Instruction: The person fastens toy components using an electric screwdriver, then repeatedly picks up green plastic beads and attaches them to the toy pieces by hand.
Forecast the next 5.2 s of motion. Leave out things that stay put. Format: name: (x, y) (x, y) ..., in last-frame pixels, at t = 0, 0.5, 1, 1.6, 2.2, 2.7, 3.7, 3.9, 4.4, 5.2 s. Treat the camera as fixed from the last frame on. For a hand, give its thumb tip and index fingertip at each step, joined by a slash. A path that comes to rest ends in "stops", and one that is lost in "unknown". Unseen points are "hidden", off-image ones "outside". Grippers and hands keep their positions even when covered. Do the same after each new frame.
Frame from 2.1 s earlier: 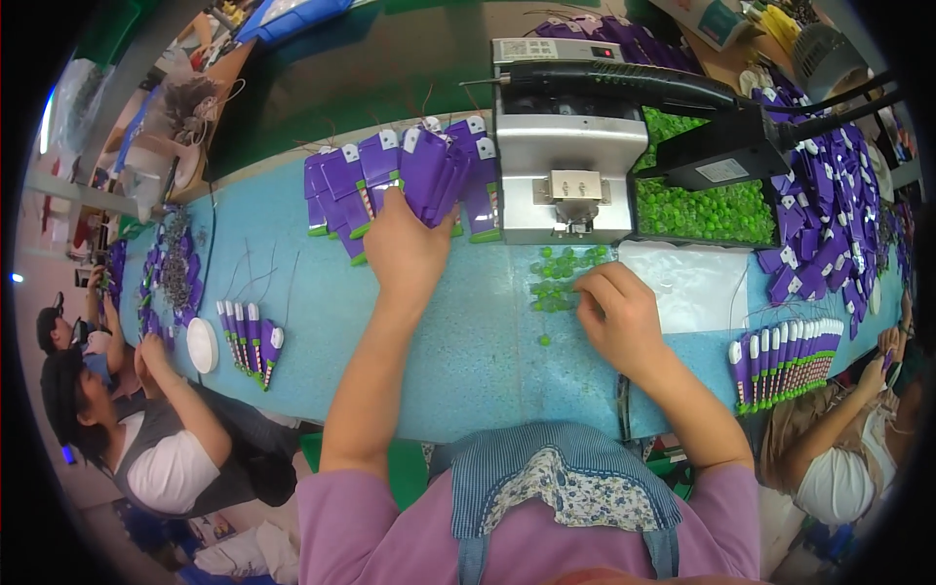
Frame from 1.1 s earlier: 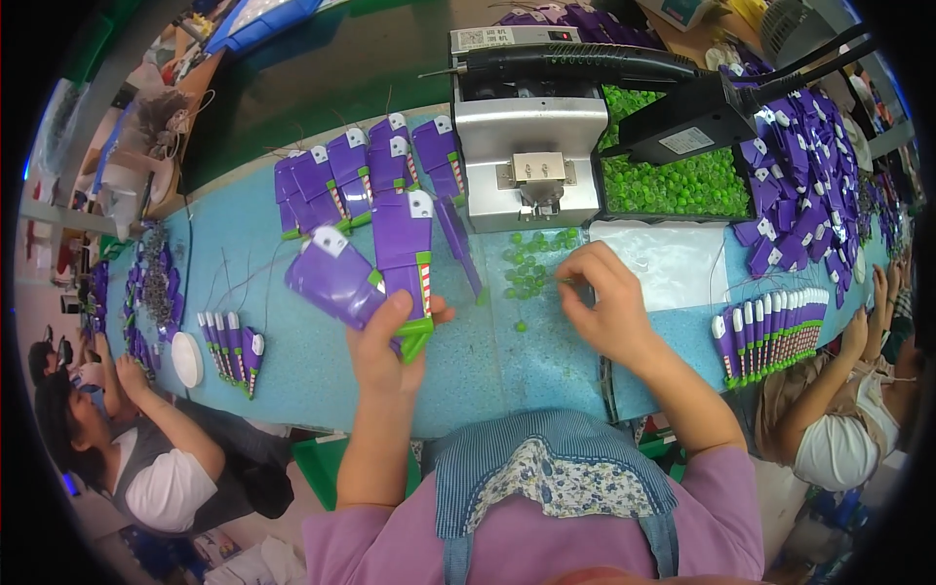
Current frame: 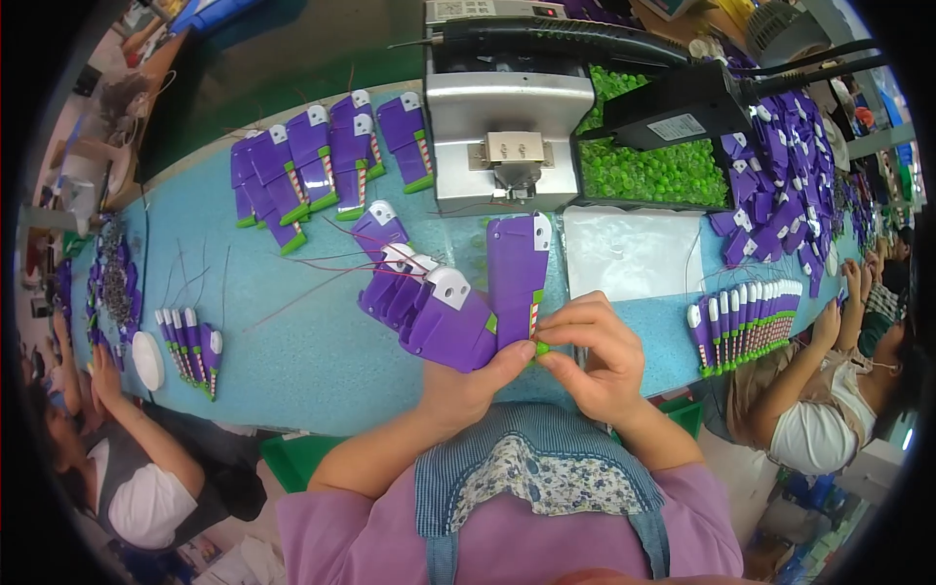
bunch of purple toy wings: (431, 317) (461, 287) (433, 312) (430, 362) (353, 267) outside outside outside hidden hidden
purple toy wing: (518, 278) (548, 271) (527, 264) (524, 274) (408, 267) outside outside outside hidden hidden
purple toy wing: (382, 235) (382, 235) (382, 235) (382, 235) (382, 235) (382, 235) (393, 251) (414, 278) (519, 276) (511, 278)
green plastic bead: (540, 348) (624, 261) (597, 320) (556, 352) (451, 344) hidden hidden hidden hidden hidden
green plastic bead: hidden hidden hidden hidden hidden hidden (547, 283) (545, 317) (552, 331) (607, 302)
left hand: (524, 345)/(514, 314) (515, 337)/(505, 295) (522, 328)/(513, 292) (525, 351)/(514, 310) (433, 330)/(434, 289) (418, 7)/(419, 10) (408, 271)/(355, 247) (448, 308)/(433, 286) (537, 327)/(527, 299) (543, 332)/(539, 295)
right hand: (542, 359)/(552, 335) (630, 271)/(637, 260) (591, 330)/(593, 310) (552, 365)/(555, 346) (530, 308)/(528, 296) (524, 288)/(519, 273) (552, 293)/(546, 278) (548, 327)/(548, 308) (558, 337)/(567, 316) (604, 309)/(607, 292)

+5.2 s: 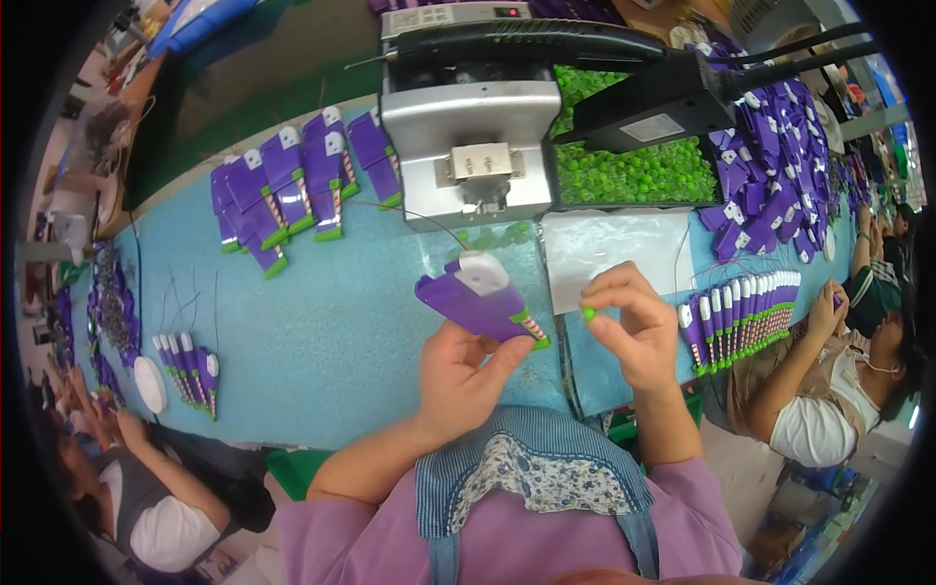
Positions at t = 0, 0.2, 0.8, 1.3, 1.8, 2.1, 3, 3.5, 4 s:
purple toy wing: (480, 300) (479, 321) (345, 308) (231, 197) (401, 304) (426, 305) (413, 310) (411, 348) (308, 319)
purple toy wing: (253, 193) (253, 193) (253, 193) (260, 190) (461, 298) (484, 313) (481, 280) (490, 318) (337, 313)
green plastic bead: (588, 312) (566, 343) (431, 334) hidden hidden hidden hidden hidden hidden
green plastic bead: hidden hidden hidden hidden (534, 341) (524, 364) (605, 259) (560, 344) (432, 329)
left hand: (522, 346)/(516, 309) (524, 357)/(522, 329) (413, 330)/(417, 304) (279, 220)/(251, 231) (484, 346)/(474, 313) (510, 360)/(506, 330) (492, 346)/(493, 312) (519, 355)/(514, 330) (399, 346)/(404, 304)
right hand: (586, 319)/(588, 302) (564, 355)/(565, 333) (531, 276)/(530, 266) (546, 275)/(538, 266) (530, 357)/(541, 340) (517, 385)/(532, 359) (608, 270)/(614, 258) (560, 353)/(563, 336) (523, 303)/(525, 291)

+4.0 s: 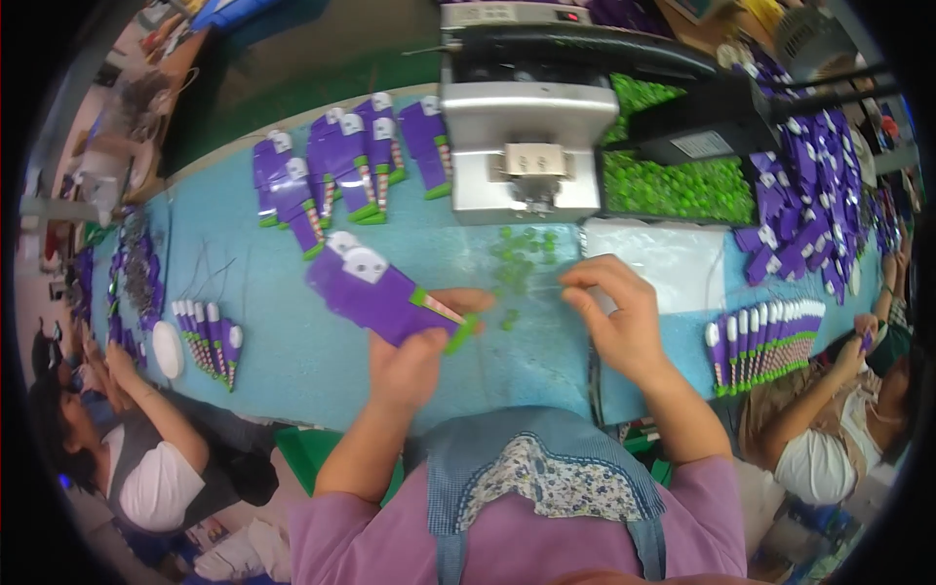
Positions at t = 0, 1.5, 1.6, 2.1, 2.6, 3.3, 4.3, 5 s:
purple toy wing: (351, 297) (450, 275) (444, 276) (426, 285) (405, 319) (323, 286) (342, 278) (389, 288)
purple toy wing: (380, 294) (483, 288) (485, 288) (476, 298) (460, 328) (345, 293) (370, 289) (419, 295)
purple toy wing: (297, 205) (543, 296) (552, 292) (552, 286) (538, 305) (377, 286) (395, 298) (459, 309)
purple toy wing: (273, 161) (273, 161) (273, 161) (273, 161) (273, 161) (273, 161) (471, 267) (533, 280)
green plastic bead: hidden (564, 352) (599, 321) (644, 274) (588, 350) (475, 325) hidden hidden
green plastic bead: hidden hidden hidden hidden hidden hidden (559, 336) (636, 290)
left hand: (438, 334)/(447, 293) (550, 347)/(547, 314) (545, 341)/(543, 309) (536, 346)/(539, 317) (552, 348)/(547, 325) (445, 324)/(433, 285) (458, 327)/(439, 268) (518, 344)/(510, 301)
right hand: (563, 304)/(567, 293) (567, 359)/(575, 339) (605, 327)/(613, 311) (646, 284)/(653, 273) (585, 359)/(591, 344) (536, 335)/(542, 323) (559, 345)/(557, 324) (636, 303)/(644, 290)

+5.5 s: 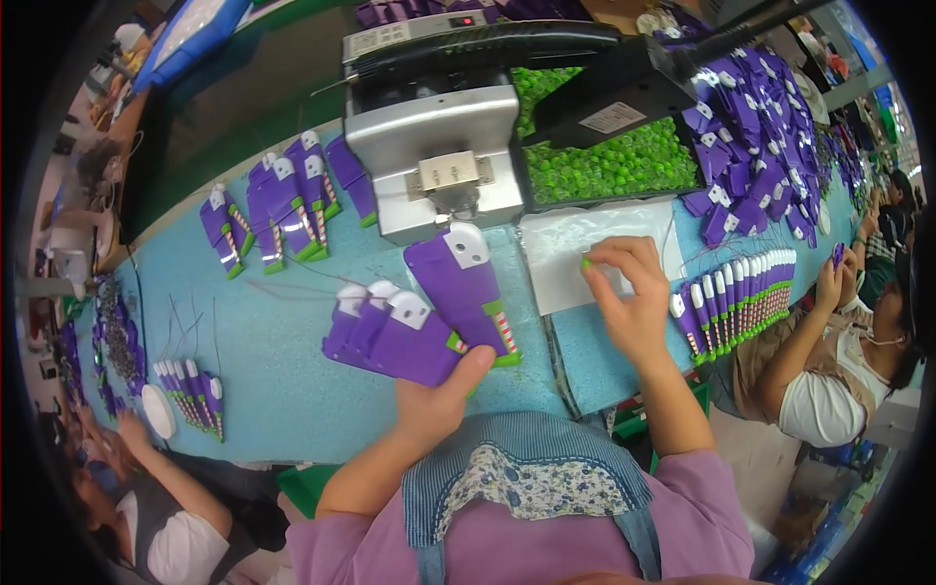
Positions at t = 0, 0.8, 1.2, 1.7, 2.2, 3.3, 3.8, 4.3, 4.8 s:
purple toy wing: (345, 331) (347, 366) (289, 337) (193, 243) (285, 317) (332, 320) (318, 349) (329, 388) (316, 333)
purple toy wing: (374, 332) (378, 362) (304, 337) (201, 240) (305, 318) (355, 323) (345, 347) (357, 381) (335, 336)
purple toy wing: (417, 341) (422, 367) (322, 336) (208, 237) (323, 317) (376, 326) (368, 344) (386, 376) (351, 336)
purple toy wing: (464, 290) (464, 309) (345, 331) (214, 235) (338, 320) (398, 327) (390, 341) (416, 372) (365, 336)
purple toy wing: (221, 234) (221, 234) (221, 234) (217, 229) (393, 297) (457, 293) (447, 296) (456, 297) (402, 322)
green plastic bead: (585, 263) (522, 356) (401, 386) hidden hidden hidden hidden hidden hidden
green plastic bead: hidden hidden (480, 324) (492, 332) (506, 342) (588, 259) (515, 361) (508, 361) (437, 386)
left hand: (481, 350)/(471, 321) (491, 359)/(481, 341) (387, 375)/(384, 346) (229, 256)/(215, 265) (402, 348)/(384, 305) (460, 356)/(442, 310) (463, 352)/(453, 324) (475, 355)/(468, 341) (422, 378)/(416, 338)
right hand: (589, 277)/(592, 262) (521, 365)/(524, 351) (495, 338)/(492, 322) (507, 331)/(498, 322) (511, 352)/(509, 330) (593, 271)/(597, 258) (513, 373)/(511, 351) (505, 375)/(508, 359) (479, 350)/(479, 334)

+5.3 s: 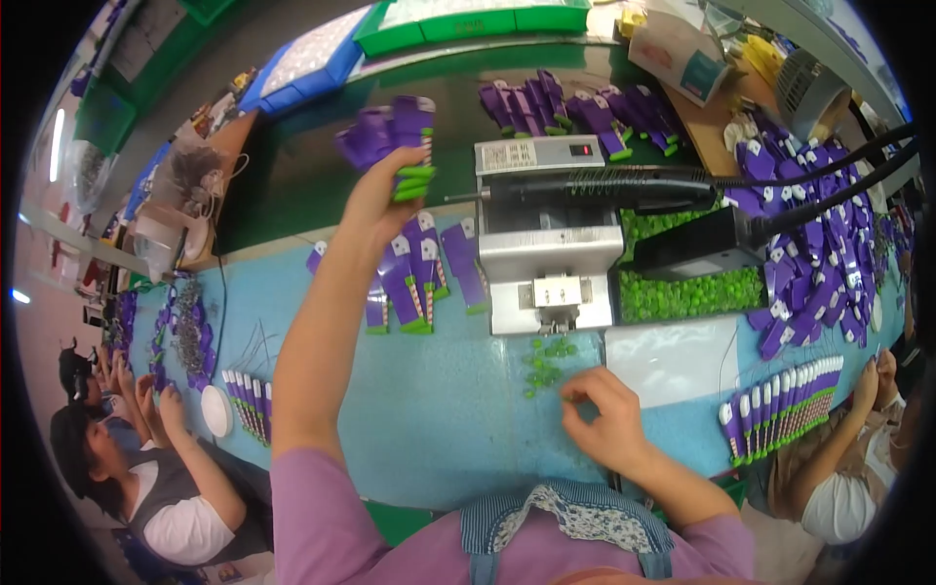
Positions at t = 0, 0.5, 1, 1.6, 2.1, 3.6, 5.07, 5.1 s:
purple toy wing: (360, 145) (417, 137) (417, 137) (417, 137) (417, 137) hidden hidden hidden
purple toy wing: (373, 140) (444, 123) hidden hidden hidden hidden hidden hidden
purple toy wing: (386, 137) (453, 121) hidden hidden hidden hidden hidden hidden
purple toy wing: (399, 135) (463, 118) hidden hidden hidden hidden hidden hidden
purple toy wing: (414, 132) (471, 106) hidden hidden hidden hidden hidden hidden
purple toy wing: (317, 259) (317, 259) (329, 260) (503, 375) (553, 398) (550, 409) (493, 395) (492, 394)
purple toy wing: (401, 282) (401, 282) (401, 282) (401, 282) (401, 282) (401, 282) (537, 403) (541, 406)
green plastic bead: hidden hidden hidden (569, 435) (577, 441) (593, 447) hidden hidden
left hand: (416, 152)/(415, 153) (426, 133)/(409, 133) (342, 271)/(311, 275) (512, 409)/(517, 398) (564, 436)/(572, 441) (570, 450)/(566, 421) unknown
right hand: (567, 405)/(565, 395) (577, 408)/(574, 398) (571, 413)/(566, 402) (573, 440)/(575, 427) (578, 446)/(586, 430) (591, 454)/(597, 445) (575, 456)/(579, 440) (575, 456)/(578, 440)

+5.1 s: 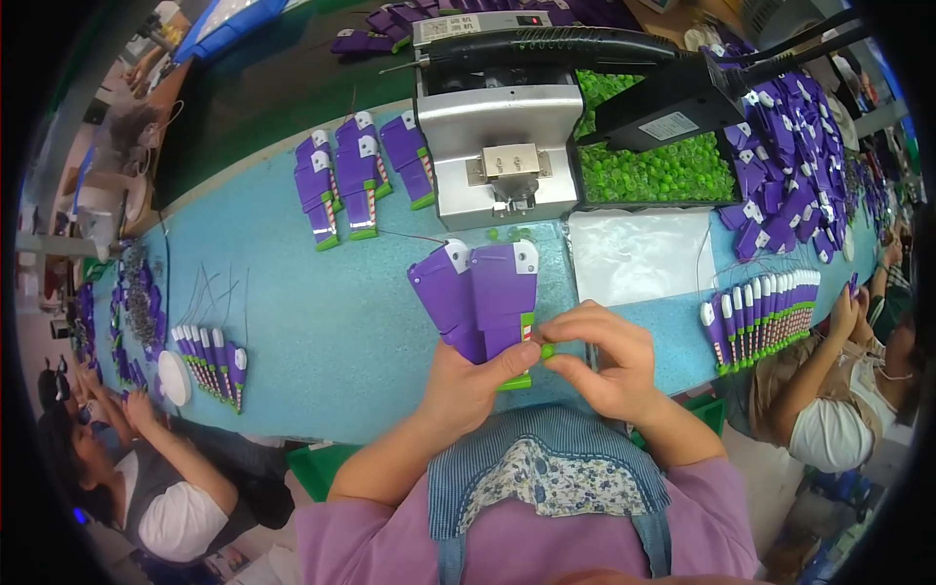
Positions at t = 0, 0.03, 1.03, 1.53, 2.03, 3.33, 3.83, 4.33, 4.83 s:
purple toy wing: (448, 293) (447, 293) (441, 322) (429, 326) (255, 219) (407, 282) (398, 317) (390, 334) (267, 249)
purple toy wing: (501, 297) (505, 300) (511, 294) (499, 297) (268, 218) (446, 289) (445, 318) (439, 333) (286, 249)
purple toy wing: (316, 199) (316, 199) (316, 199) (316, 199) (316, 199) (510, 285) (505, 289) (504, 295) (306, 251)
green plastic bead: (547, 351) (547, 352) (601, 320) (555, 343) hidden hidden hidden hidden hidden
green plastic bead: hidden hidden hidden hidden hidden (634, 264) (609, 302) (560, 343) hidden
right hand: (552, 359)/(554, 337) (551, 359)/(553, 337) (600, 329)/(601, 311) (556, 353)/(560, 340) (533, 256)/(526, 248) (635, 277)/(642, 265) (608, 310)/(611, 291) (559, 352)/(564, 337) (533, 275)/(528, 266)

